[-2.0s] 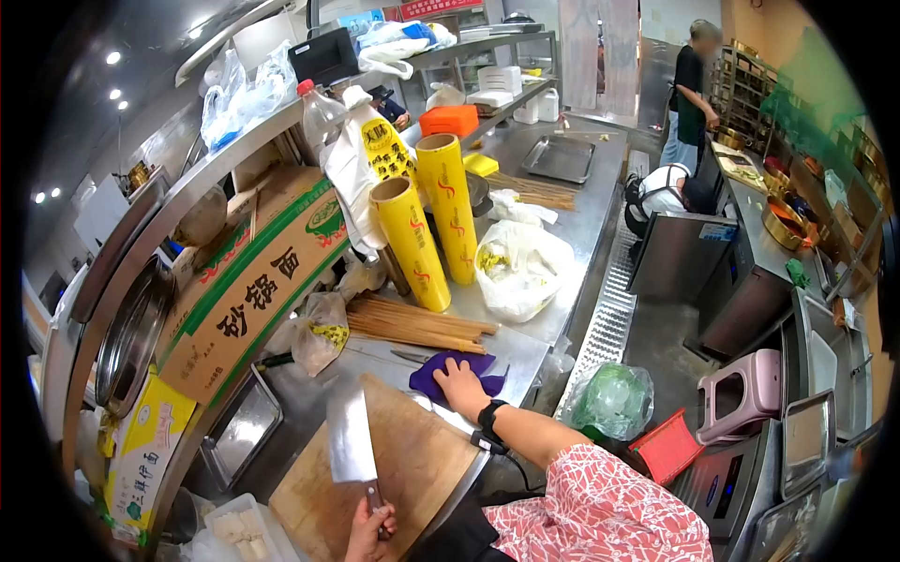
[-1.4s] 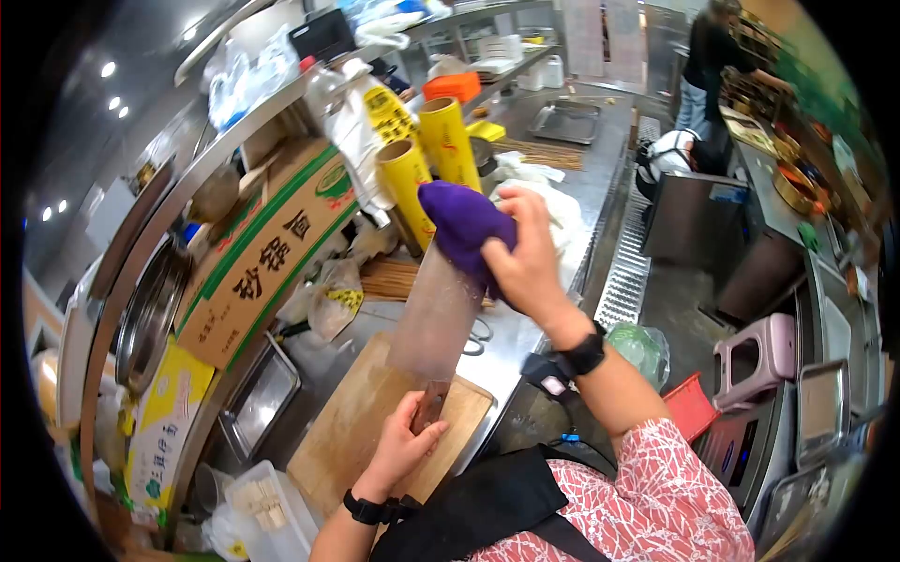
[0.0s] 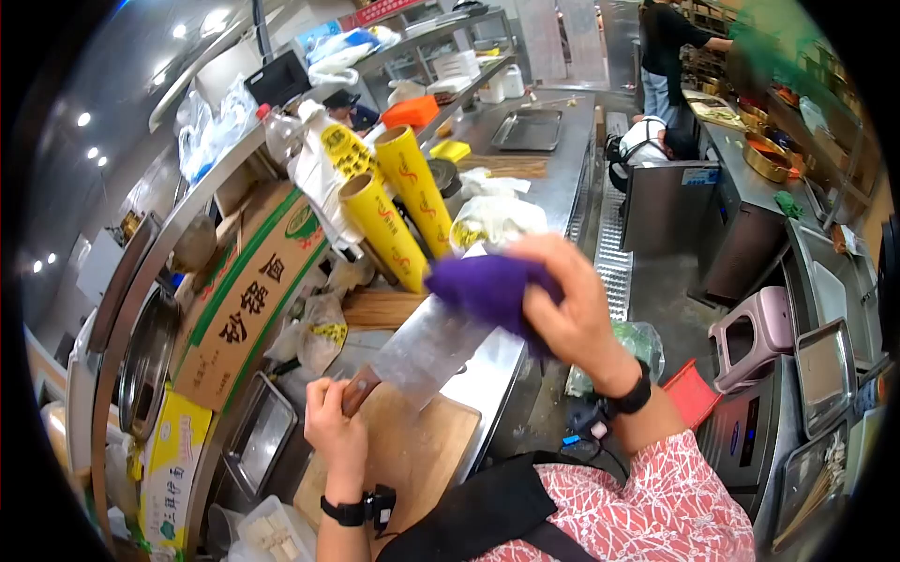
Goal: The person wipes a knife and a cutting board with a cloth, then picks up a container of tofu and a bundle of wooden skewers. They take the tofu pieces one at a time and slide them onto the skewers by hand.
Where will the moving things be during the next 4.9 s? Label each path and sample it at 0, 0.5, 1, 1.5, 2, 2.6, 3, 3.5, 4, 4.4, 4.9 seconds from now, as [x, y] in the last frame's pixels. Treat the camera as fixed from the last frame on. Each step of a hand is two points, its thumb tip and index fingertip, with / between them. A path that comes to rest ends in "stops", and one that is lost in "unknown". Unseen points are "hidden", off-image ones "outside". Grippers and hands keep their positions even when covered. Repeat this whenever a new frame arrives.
steel cleaver with wooden handle: [426, 351] [423, 378] [356, 334] [261, 536] [238, 535] [230, 538] [231, 556] [232, 552] outside [285, 545] [301, 473]
purple cloth: [492, 289] [446, 334] [429, 465] [421, 397] [395, 466] [433, 425] [366, 514] [440, 382] [361, 409] [452, 458] [377, 356]
left hand: [348, 399]/[347, 386] [355, 405]/[358, 394] [311, 424]/[301, 415] outside outside outside outside outside outside outside [349, 542]/[350, 538]
right hand: [532, 290]/[512, 261] [449, 351]/[435, 335] [413, 464]/[400, 459] [383, 429]/[366, 414] [370, 487]/[356, 487] [397, 458]/[382, 459] [344, 546]/[333, 545] [391, 433]/[371, 425] [339, 429]/[332, 428] [427, 491]/[411, 491] [357, 372]/[329, 361]

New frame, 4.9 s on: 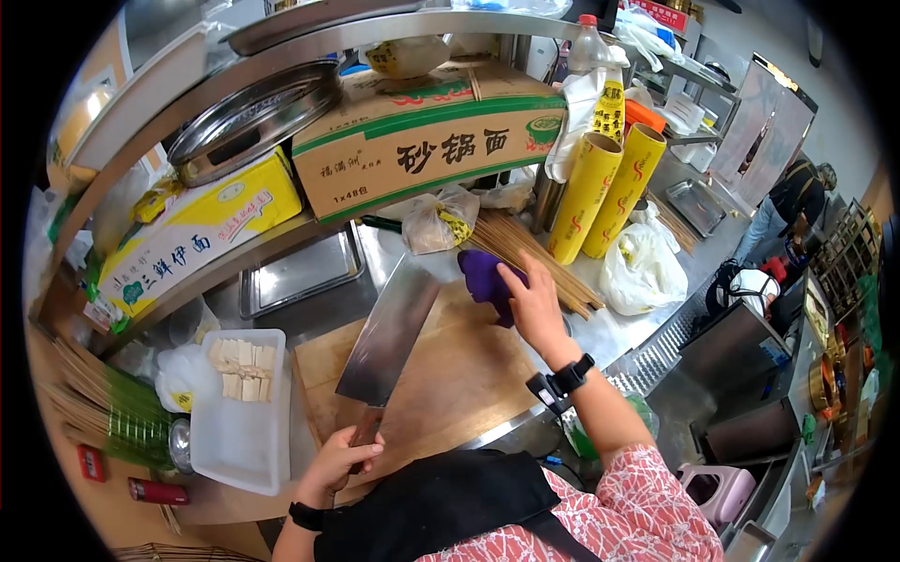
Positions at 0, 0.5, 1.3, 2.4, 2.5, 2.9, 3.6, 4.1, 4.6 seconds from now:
steel cleaver with wooden handle: [387, 348] [477, 300] [528, 267] [533, 279] [533, 279] [533, 279] [533, 279] [535, 279] [523, 278]
white plastic container of tofu: [240, 407] [240, 407] [240, 407] [245, 419] [245, 419] [251, 415] [336, 411] [384, 390] [373, 376]
left hand: [381, 449]/[379, 445] [470, 406]/[473, 397] [263, 492]/[256, 482] [250, 478]/[258, 472] [243, 475]/[252, 471] [260, 482]/[260, 472] [307, 490]/[308, 472] [356, 472]/[359, 453] [364, 466]/[362, 447]
right hand: [520, 294]/[509, 266] [461, 359]/[445, 350] [533, 304]/[531, 294] [456, 359]/[455, 341] [451, 361]/[450, 342] [458, 356]/[458, 336] [467, 348]/[469, 340] [555, 321]/[561, 315] [550, 331]/[550, 318]

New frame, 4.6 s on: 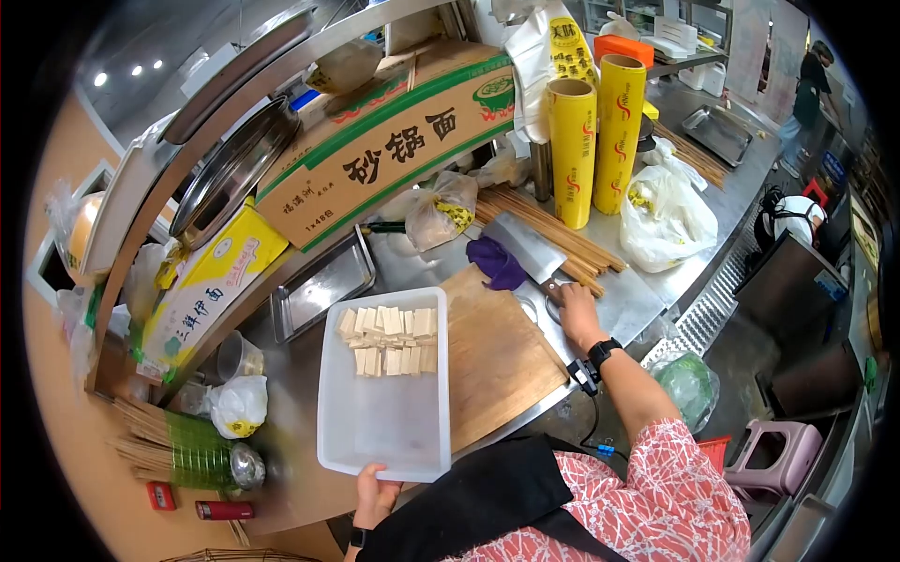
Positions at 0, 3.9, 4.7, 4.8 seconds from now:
white plastic container of tofu: [385, 381] [409, 346] stops

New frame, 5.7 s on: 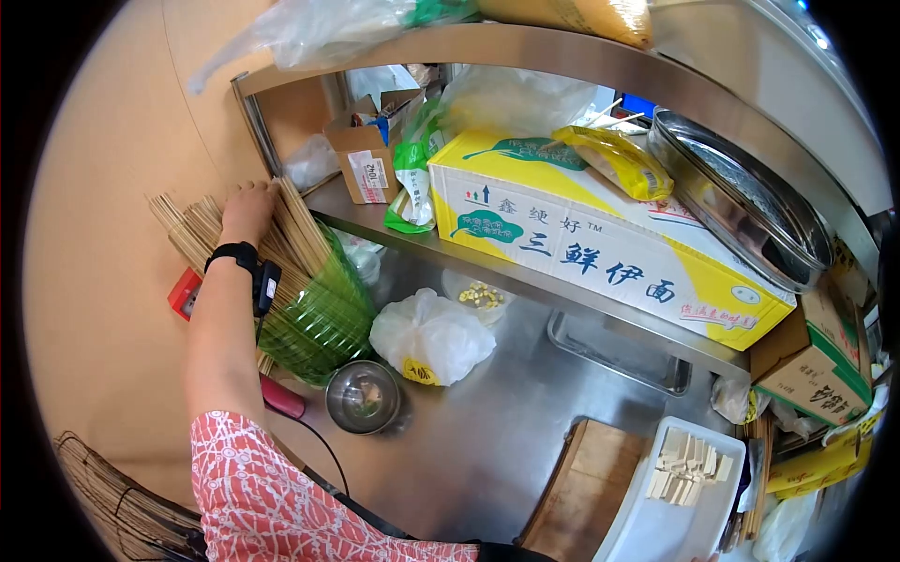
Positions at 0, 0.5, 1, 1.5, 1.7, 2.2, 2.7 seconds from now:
left hand: [262, 201]/[271, 183] [277, 225]/[272, 188] [273, 202]/[272, 184] unknown

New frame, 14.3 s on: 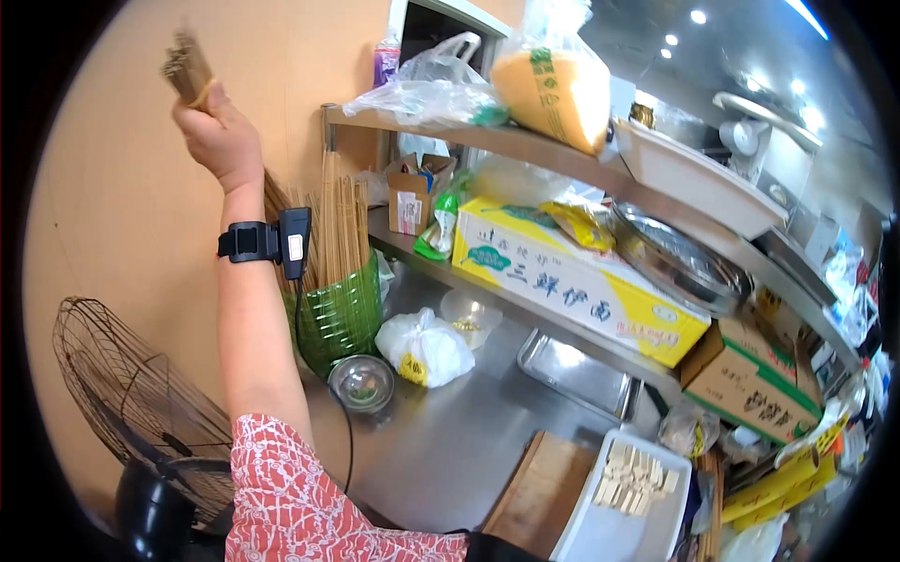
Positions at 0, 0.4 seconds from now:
bundle of wooden skewers: [194, 81] [640, 127]
left hand: [216, 81]/[199, 92] [711, 119]/[616, 71]
right hand: outside/[671, 559] [670, 545]/[681, 531]

